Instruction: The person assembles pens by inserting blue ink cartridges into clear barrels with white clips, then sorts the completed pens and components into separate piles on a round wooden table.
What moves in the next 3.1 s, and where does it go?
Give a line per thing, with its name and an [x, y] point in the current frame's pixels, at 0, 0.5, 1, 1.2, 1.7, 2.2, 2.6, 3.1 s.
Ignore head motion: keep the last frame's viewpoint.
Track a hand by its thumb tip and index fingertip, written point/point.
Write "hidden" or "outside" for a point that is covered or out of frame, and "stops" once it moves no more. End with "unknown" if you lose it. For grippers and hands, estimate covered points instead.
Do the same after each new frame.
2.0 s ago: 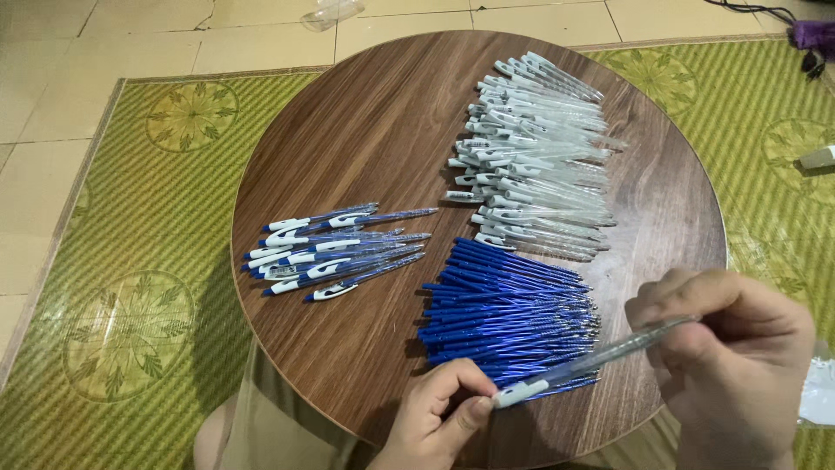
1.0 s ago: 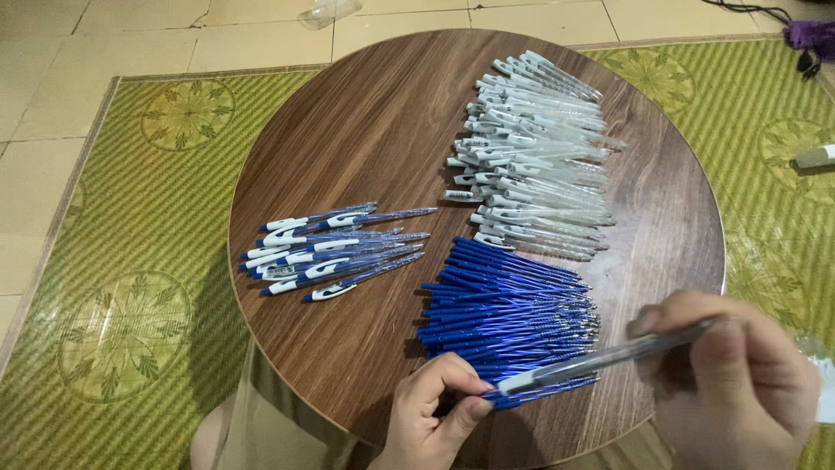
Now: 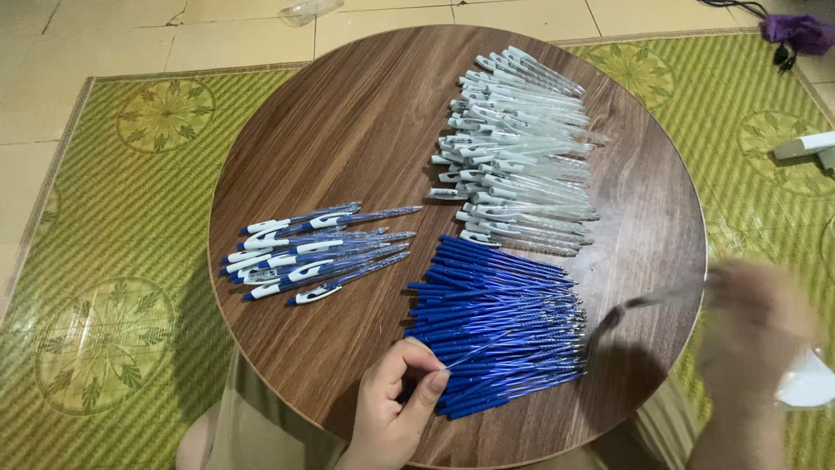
clear pen barrel with white clip: [672, 292] [681, 294] [700, 292] [685, 296] [648, 308] [652, 307] [649, 308] [638, 311]
blue ink cartridge: [463, 359] [458, 358] [467, 357] [482, 366] [488, 374] stops
left hand: [443, 372]/[439, 374] [440, 370]/[436, 372] [446, 371]/[442, 376] [461, 375]/[455, 381] [466, 377]/[459, 388] stops
right hand: [734, 287]/[719, 263] [766, 260]/[734, 273] [762, 279]/[742, 285] [756, 270]/[728, 272] [733, 262]/[696, 275] [740, 264]/[702, 275] [740, 263]/[702, 273] [729, 263]/[691, 275]

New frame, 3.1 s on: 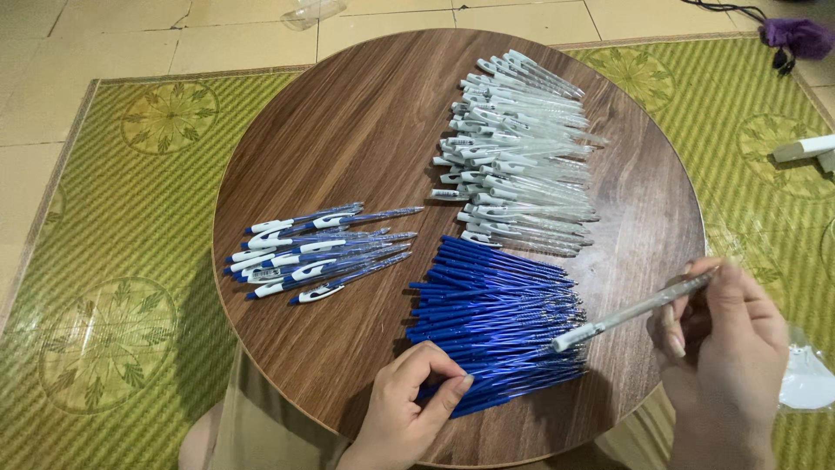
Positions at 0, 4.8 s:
right hand: [724, 262]/[687, 274] [425, 192]/[407, 189]

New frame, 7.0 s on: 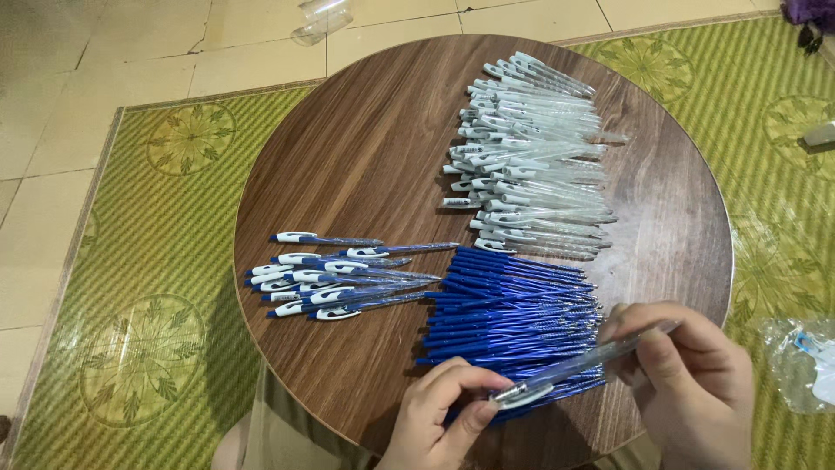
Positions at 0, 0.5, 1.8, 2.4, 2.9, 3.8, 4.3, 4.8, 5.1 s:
clear pen barrel with white clip: [584, 362] [640, 347] hidden hidden hidden hidden hidden hidden hidden
blue ink cartridge: [555, 373] [522, 380] [463, 345] [455, 336] [467, 350] [533, 418] [532, 405] hidden hidden
left hand: [491, 403]/[504, 387] [485, 391]/[487, 387] [444, 362]/[447, 365] [433, 358]/[436, 359] [451, 362]/[451, 361] [525, 417]/[513, 418] [526, 431]/[513, 382] [371, 279]/[370, 263] [423, 243]/[419, 234]
right hand: [652, 334]/[618, 334] [748, 327]/[696, 320] [612, 131]/[597, 130] [523, 414]/[518, 396] [564, 392]/[560, 381] [612, 415]/[591, 401] [580, 409]/[574, 388] [589, 427]/[590, 403] [582, 431]/[579, 397]

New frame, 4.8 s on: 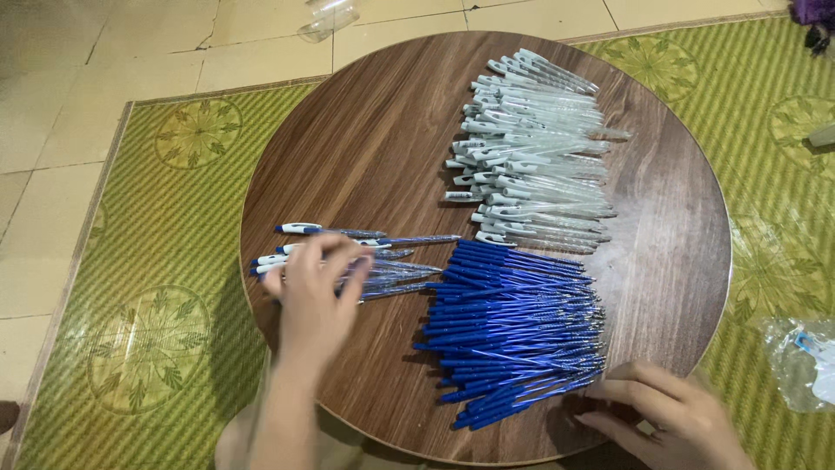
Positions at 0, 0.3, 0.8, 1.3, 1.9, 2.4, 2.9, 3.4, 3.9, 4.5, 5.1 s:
clear pen barrel with white clip: [403, 240] [405, 239] [398, 228] [531, 282] [544, 304] [608, 253] [616, 241] [676, 98] hidden hidden hidden
blue ink cartridge: hidden hidden [397, 228] [522, 286] [506, 311] [495, 303] [491, 327] [484, 322] hidden hidden hidden
clear pen barrel with white clip: [374, 294] [374, 294] [374, 294] [374, 294] [374, 294] [374, 294] [374, 294] [374, 294] [374, 294] [372, 301] [455, 365]
blue ink cartridge: hidden hidden hidden hidden hidden hidden hidden hidden hidden [371, 301] [447, 364]
left hand: [372, 269]/[372, 253] [424, 236]/[420, 227] [436, 235]/[421, 234] [448, 302]/[457, 293] [422, 318]/[441, 330] [420, 319]/[434, 327] [463, 346]/[476, 335] [455, 334]/[461, 326] [472, 348]/[472, 321] [355, 316]/[348, 302] [410, 365]/[397, 356]
right hand: [584, 416]/[585, 393] [577, 421]/[575, 387] [561, 372]/[557, 337] [623, 258]/[600, 267] [642, 285]/[614, 275] [767, 179]/[710, 194] [721, 144]/[689, 169] [786, 51]/[766, 53] [575, 122]/[579, 120] [544, 227]/[535, 212] [512, 371]/[500, 311]

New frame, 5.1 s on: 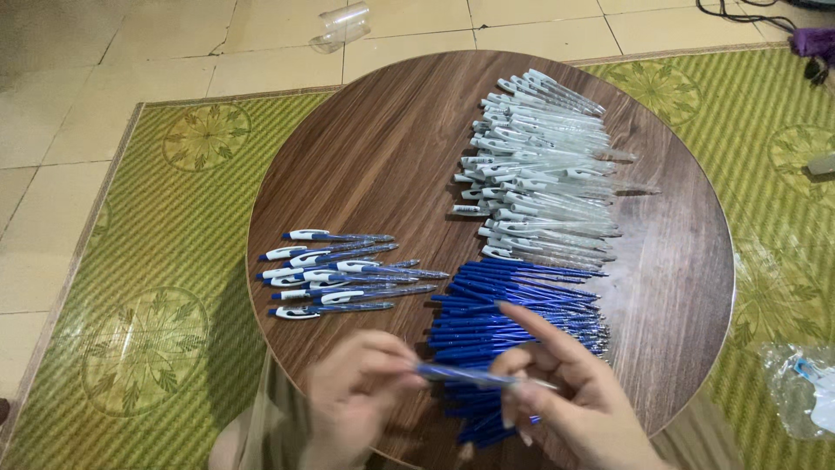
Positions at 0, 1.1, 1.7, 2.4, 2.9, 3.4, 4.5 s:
clear pen barrel with white clip: [463, 376] [559, 344] [605, 339] [561, 138] hidden hidden hidden
blue ink cartridge: [457, 375] [536, 347] [523, 367] [518, 369] hidden hidden hidden
clear pen barrel with white clip: [334, 309] [334, 309] [334, 309] [334, 309] [334, 308] [326, 324] [534, 364]
blue ink cartridge: hidden hidden hidden hidden hidden [326, 324] [524, 368]
left hand: [419, 375]/[407, 365] [439, 345]/[449, 358] [486, 381]/[487, 375] [495, 374]/[487, 372] [356, 323]/[346, 298] [324, 339]/[300, 322] [441, 380]/[453, 395]
right hand: [521, 384]/[509, 323] [677, 330]/[631, 317] [723, 296]/[656, 302] [620, 127]/[607, 134] [608, 179]/[596, 166] [611, 275]/[596, 254] [640, 346]/[604, 341]

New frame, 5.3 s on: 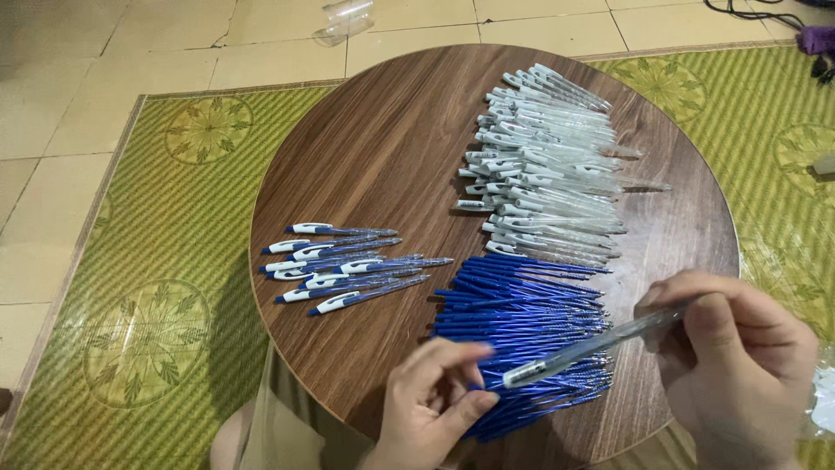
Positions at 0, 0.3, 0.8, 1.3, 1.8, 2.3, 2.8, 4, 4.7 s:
clear pen barrel with white clip: [598, 345] [720, 268] [559, 137] hidden hidden hidden hidden hidden hidden
blue ink cartridge: [541, 367] [498, 368] hidden hidden hidden hidden hidden hidden hidden
clear pen barrel with white clip: [372, 292] [372, 292] [372, 292] [372, 298] [499, 350] [540, 357] [540, 353] [609, 134] hidden
blue ink cartridge: hidden hidden hidden [374, 298] [498, 351] [533, 364] [529, 362] [485, 338] hidden
left hand: [491, 394]/[487, 354] [490, 381]/[480, 382] [508, 378]/[490, 356] [340, 320]/[333, 314] [443, 376]/[431, 371] [453, 390]/[471, 366] [439, 375]/[448, 368] [428, 339]/[430, 343] [428, 332]/[430, 313]
right hand: [707, 296]/[667, 299] [833, 225]/[807, 217] [606, 126]/[601, 128] [598, 215]/[588, 195] [575, 357]/[551, 336] [645, 326]/[611, 329] [651, 347]/[621, 338] [688, 123]/[671, 129] [639, 126]/[639, 115]

